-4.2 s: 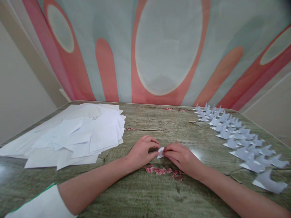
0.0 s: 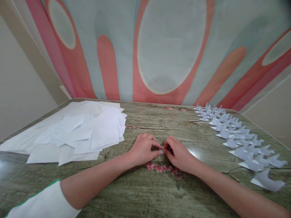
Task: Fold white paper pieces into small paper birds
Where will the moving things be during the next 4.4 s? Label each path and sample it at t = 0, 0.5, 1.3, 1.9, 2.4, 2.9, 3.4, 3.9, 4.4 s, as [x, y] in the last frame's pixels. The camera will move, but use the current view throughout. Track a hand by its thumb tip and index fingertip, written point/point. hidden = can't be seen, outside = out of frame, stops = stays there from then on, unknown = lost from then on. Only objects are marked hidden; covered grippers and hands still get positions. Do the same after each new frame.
left hand: [162, 153]/[162, 150] [162, 164]/[165, 152] [164, 168]/[163, 153] [161, 167]/[164, 157] [162, 166]/[164, 155] [162, 168]/[164, 156] [162, 170]/[166, 152] [162, 166]/[165, 151] [162, 165]/[165, 152]
right hand: [167, 150]/[166, 150] [167, 149]/[167, 150] [172, 160]/[165, 156] [173, 159]/[166, 155] [171, 160]/[166, 155] [171, 156]/[165, 152] [174, 153]/[164, 147] [169, 150]/[163, 147] [165, 147]/[163, 144]

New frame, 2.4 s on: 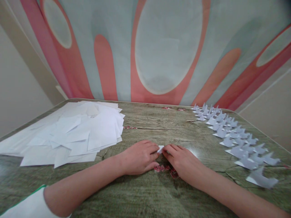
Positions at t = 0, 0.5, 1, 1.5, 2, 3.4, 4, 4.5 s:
small folded white paper: [161, 149] [160, 148] [160, 146] [160, 146] [160, 146] [163, 145] [163, 134] [163, 134]
left hand: [159, 167]/[162, 155] [160, 168]/[161, 156] [160, 170]/[164, 152] [160, 166]/[163, 151] [160, 165]/[163, 152] [164, 140]/[162, 135] [163, 130]/[162, 128] [164, 133]/[162, 136]
right hand: [169, 160]/[164, 155] [168, 156]/[163, 152] [172, 153]/[161, 147] [167, 150]/[161, 147] [163, 147]/[161, 144] [165, 144]/[164, 140] [163, 137]/[164, 144] [163, 140]/[166, 147]

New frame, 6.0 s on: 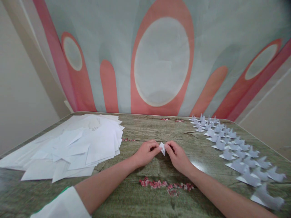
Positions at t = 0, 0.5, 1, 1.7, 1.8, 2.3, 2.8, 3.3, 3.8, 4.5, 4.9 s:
left hand: [162, 148]/[162, 154] [161, 148]/[161, 154] [161, 150]/[164, 155] [159, 144]/[159, 149] [158, 144]/[159, 149] [161, 147]/[159, 149] [160, 145]/[158, 146] [159, 145]/[162, 144] [160, 146]/[163, 142] [160, 148]/[162, 141] [161, 152]/[164, 145]
right hand: [166, 146]/[165, 150] [161, 149]/[162, 147] [162, 149]/[162, 149] [165, 146]/[164, 147] [165, 146]/[164, 148] [162, 150]/[163, 154] [165, 146]/[165, 150] [165, 146]/[165, 145] stops

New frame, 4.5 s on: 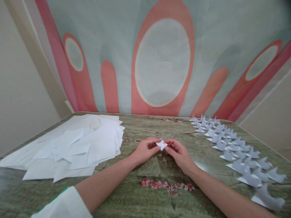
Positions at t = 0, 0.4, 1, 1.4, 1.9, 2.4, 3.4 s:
small folded white paper: [162, 145] [162, 148] [161, 149] [161, 150] [159, 151] [159, 152] [161, 150]
left hand: [161, 148]/[163, 141] [162, 152]/[164, 145] [161, 156]/[163, 149] [162, 155]/[162, 149] [159, 153]/[161, 148] [158, 152]/[156, 154] [156, 151]/[156, 152]
right hand: [166, 147]/[165, 144] [166, 149]/[164, 146] [167, 151]/[163, 151] [167, 153]/[165, 154] [165, 152]/[163, 152] [164, 155]/[162, 155] [161, 158]/[160, 157]

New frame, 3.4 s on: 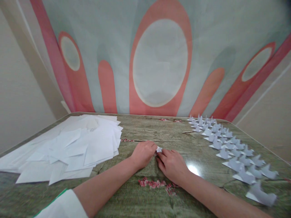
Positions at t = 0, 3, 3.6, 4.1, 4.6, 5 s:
right hand: [160, 158]/[158, 157] [155, 162]/[157, 156] [155, 161]/[157, 156] [155, 162]/[158, 157] [154, 162]/[157, 156] [164, 149]/[162, 150]

